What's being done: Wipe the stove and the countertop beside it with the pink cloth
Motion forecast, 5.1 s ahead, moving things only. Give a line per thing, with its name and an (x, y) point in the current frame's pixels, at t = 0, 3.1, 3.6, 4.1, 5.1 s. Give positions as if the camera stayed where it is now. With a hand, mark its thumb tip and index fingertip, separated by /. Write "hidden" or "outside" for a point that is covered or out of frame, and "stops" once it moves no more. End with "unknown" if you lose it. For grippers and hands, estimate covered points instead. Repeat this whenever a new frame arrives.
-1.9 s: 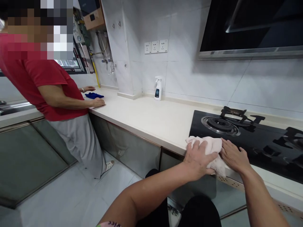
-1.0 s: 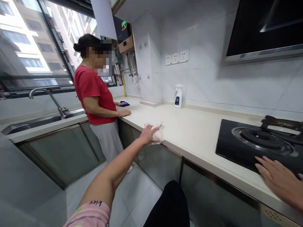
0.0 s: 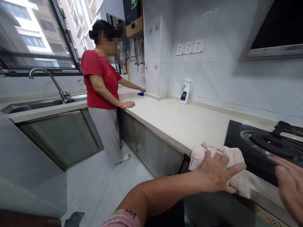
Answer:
pink cloth: (221, 165) (221, 137) (222, 124) (202, 123) (210, 115)
left hand: (237, 188)/(242, 163) (184, 134)/(184, 129) (182, 131)/(183, 127) (180, 129)/(181, 124) (183, 132)/(182, 125)
right hand: (270, 169)/(260, 153) (223, 141)/(216, 139) (217, 120)/(220, 118) (196, 122)/(201, 119) (201, 110)/(207, 110)

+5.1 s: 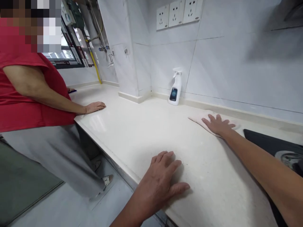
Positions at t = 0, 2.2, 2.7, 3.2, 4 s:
pink cloth: (214, 124) (228, 191) (172, 146) (140, 149) outside
left hand: (188, 189)/(183, 165) outside/(245, 179) (186, 151)/(174, 135) (156, 151)/(147, 137) outside

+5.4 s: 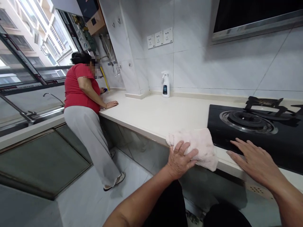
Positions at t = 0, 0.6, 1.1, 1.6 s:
pink cloth: (193, 147) (143, 127) (160, 134) (205, 150)
left hand: (196, 161)/(196, 150) (141, 134)/(141, 125) (160, 144)/(163, 132) (207, 162)/(214, 152)
right hand: (229, 153)/(230, 143) (228, 150)/(228, 141) (230, 146)/(226, 141) (237, 143)/(229, 138)

